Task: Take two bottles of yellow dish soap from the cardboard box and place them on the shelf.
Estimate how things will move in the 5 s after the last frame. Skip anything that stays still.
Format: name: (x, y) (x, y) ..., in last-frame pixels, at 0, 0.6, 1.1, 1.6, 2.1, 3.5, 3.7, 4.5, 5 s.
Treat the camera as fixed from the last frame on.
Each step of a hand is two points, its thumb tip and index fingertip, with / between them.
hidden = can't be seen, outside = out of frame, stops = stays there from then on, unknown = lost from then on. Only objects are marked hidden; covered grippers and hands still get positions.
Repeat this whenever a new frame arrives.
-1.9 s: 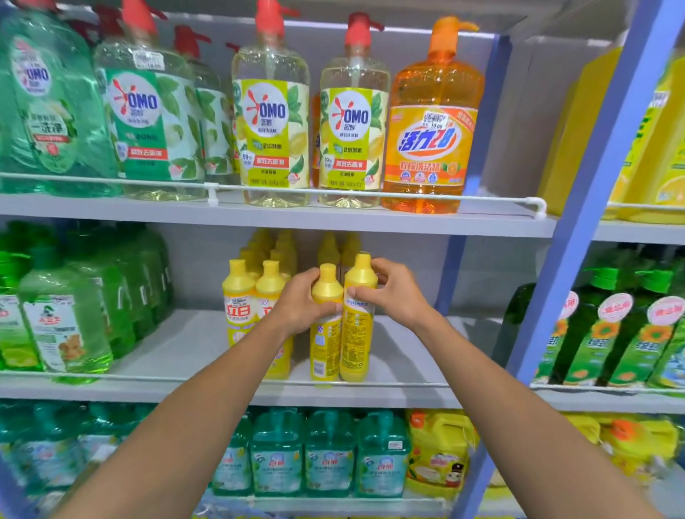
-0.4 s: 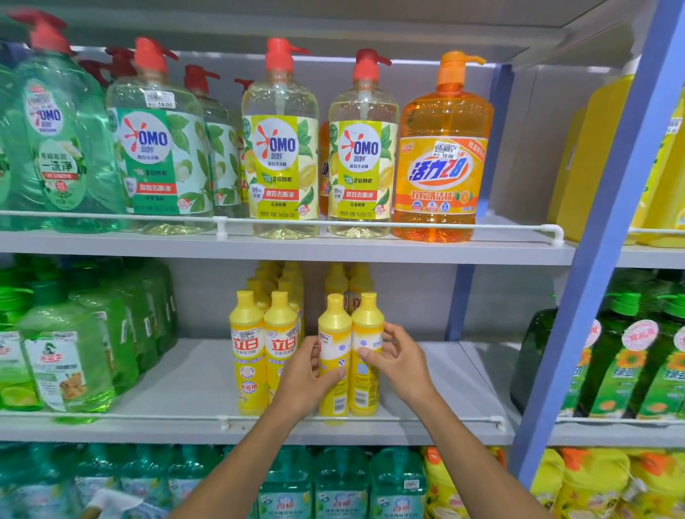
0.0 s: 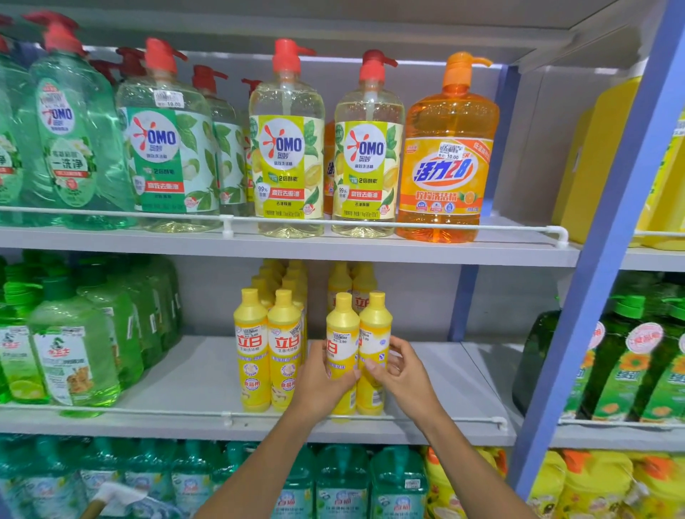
yellow dish soap bottle: (342, 354) (341, 353) (342, 351) (338, 341) (339, 326) stops
yellow dish soap bottle: (374, 353) (373, 352) (373, 352) (369, 342) (366, 326) stops
left hand: (359, 375)/(341, 350) (354, 384)/(338, 357) (354, 388)/(337, 363) (352, 378)/(337, 359) (353, 355)/(336, 344) (357, 396)/(340, 372) (348, 435)/(330, 394) outside outside
right hand: (366, 366)/(380, 342) (367, 381)/(382, 350) (366, 388)/(376, 359) (355, 377)/(371, 360) (353, 357)/(364, 349) (364, 385)/(369, 365) (363, 431)/(378, 384) outside outside

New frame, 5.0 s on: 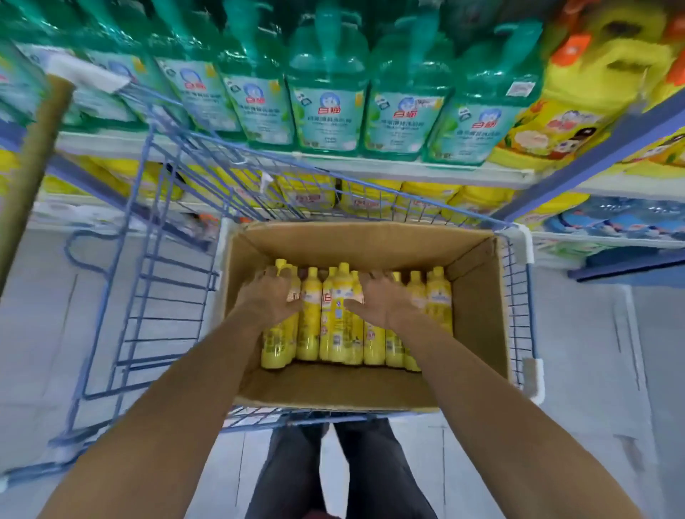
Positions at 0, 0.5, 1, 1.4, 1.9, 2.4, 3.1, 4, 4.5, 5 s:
yellow dish soap bottle: (276, 321) (281, 324) (286, 321) (307, 278) outside hidden outside outside outside outside
yellow dish soap bottle: (341, 314) (339, 314) (340, 318) (348, 279) outside hidden outside outside outside outside
left hand: (304, 300)/(283, 273) (299, 301)/(285, 289) (305, 304)/(295, 291) (333, 278)/(319, 238) outside unknown
right hand: (345, 300)/(363, 278) (330, 293)/(350, 279) (329, 301)/(349, 288) (346, 272)/(363, 253) outside unknown

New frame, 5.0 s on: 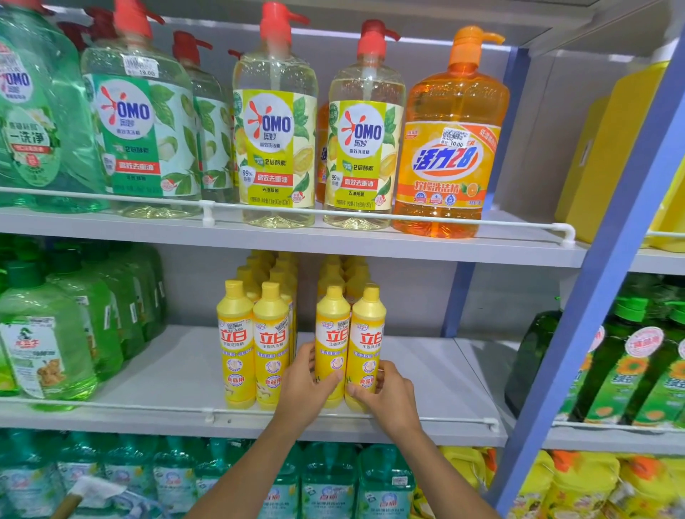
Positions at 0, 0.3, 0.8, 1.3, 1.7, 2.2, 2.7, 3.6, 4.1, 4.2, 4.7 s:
yellow dish soap bottle: (332, 345) (330, 342) (329, 331) (329, 328) stops
yellow dish soap bottle: (365, 347) (363, 345) (359, 334) (359, 331) (361, 331) (360, 331) (360, 325) stops
left hand: (344, 373)/(327, 345) (341, 372)/(328, 346) (338, 365)/(322, 345) (338, 363)/(322, 344) (339, 363)/(326, 345) (339, 365)/(323, 349) (338, 408)/(325, 378) outside outside outside outside
right hand: (345, 385)/(367, 367) (346, 384)/(365, 368) (342, 368)/(360, 356) (349, 360)/(363, 342) (350, 360)/(363, 342) (350, 362)/(363, 345) (351, 378)/(362, 360) outside outside outside outside

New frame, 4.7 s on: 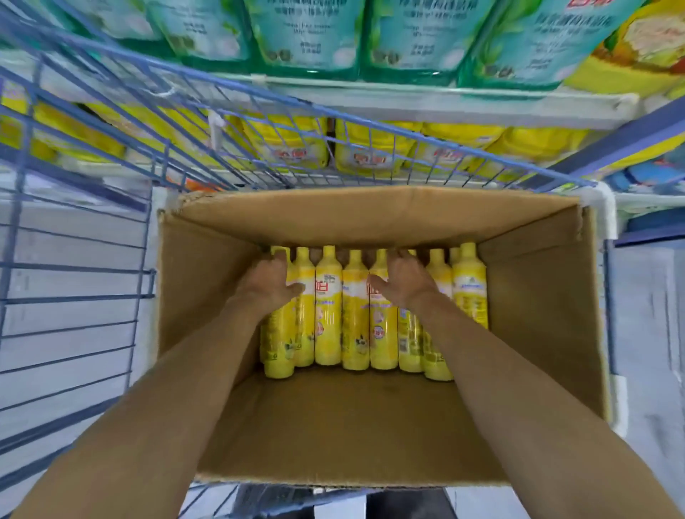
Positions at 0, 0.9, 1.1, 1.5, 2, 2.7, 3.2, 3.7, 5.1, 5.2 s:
yellow dish soap bottle: (279, 315) (287, 316) (278, 308) (181, 115) hidden hidden hidden hidden hidden hidden
yellow dish soap bottle: (383, 311) (381, 317) (383, 312) (509, 126) hidden hidden hidden hidden hidden hidden
left hand: (303, 284)/(281, 264) (310, 296)/(296, 272) (306, 293)/(290, 258) unknown
right hand: (370, 275)/(394, 254) (360, 296)/(380, 280) (359, 288)/(382, 270) outside unknown

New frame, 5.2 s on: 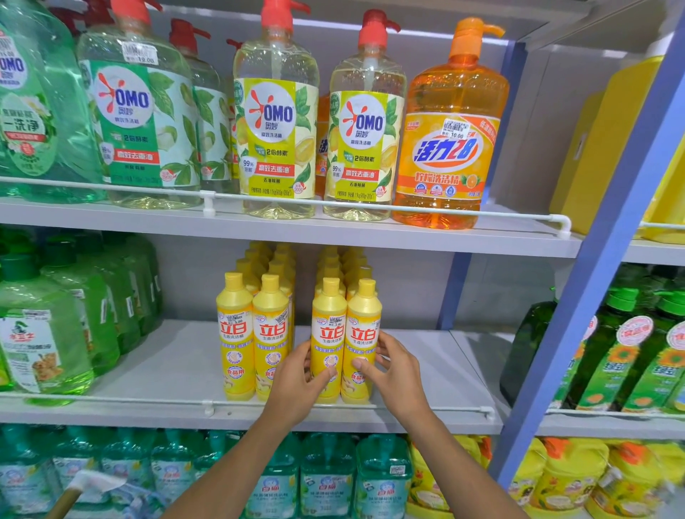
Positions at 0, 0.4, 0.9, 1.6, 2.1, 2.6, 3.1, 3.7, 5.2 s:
left hand: (336, 369)/(324, 344) (336, 369)/(321, 350) (337, 378)/(319, 356) (337, 380)/(319, 359) outside/(278, 482) outside outside outside outside
right hand: (354, 360)/(367, 331) (350, 368)/(367, 343) (350, 369)/(363, 344) (350, 370)/(362, 347) (338, 497)/(363, 437) outside outside outside outside

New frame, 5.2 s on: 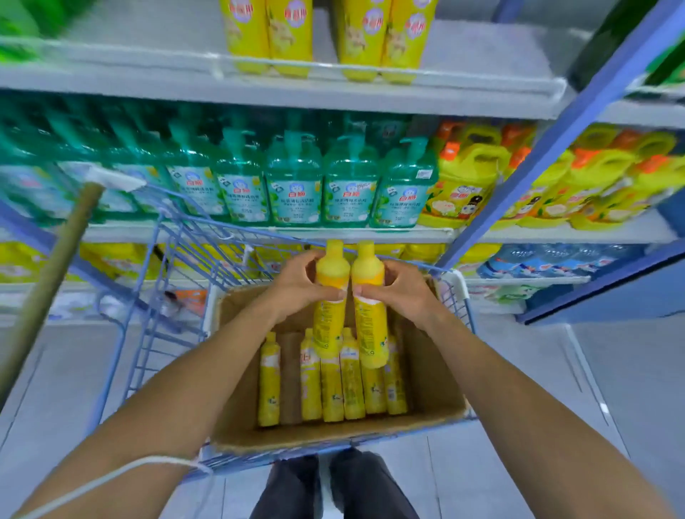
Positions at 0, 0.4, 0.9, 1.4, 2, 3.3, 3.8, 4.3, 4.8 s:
yellow dish soap bottle: (331, 299) (375, 154) outside outside outside outside outside outside outside
yellow dish soap bottle: (370, 305) (418, 169) outside outside (514, 8) (513, 8) (502, 10) (493, 12) outside
left hand: (343, 299)/(331, 265) (404, 146)/(392, 89) outside outside outside outside (508, 16)/outside (499, 29)/(472, 2) (494, 9)/outside
right hand: (353, 289)/(361, 278) (430, 136)/(436, 118) outside outside outside (520, 30)/outside (503, 40)/(529, 16) (490, 52)/(518, 34) (477, 26)/(499, 22)

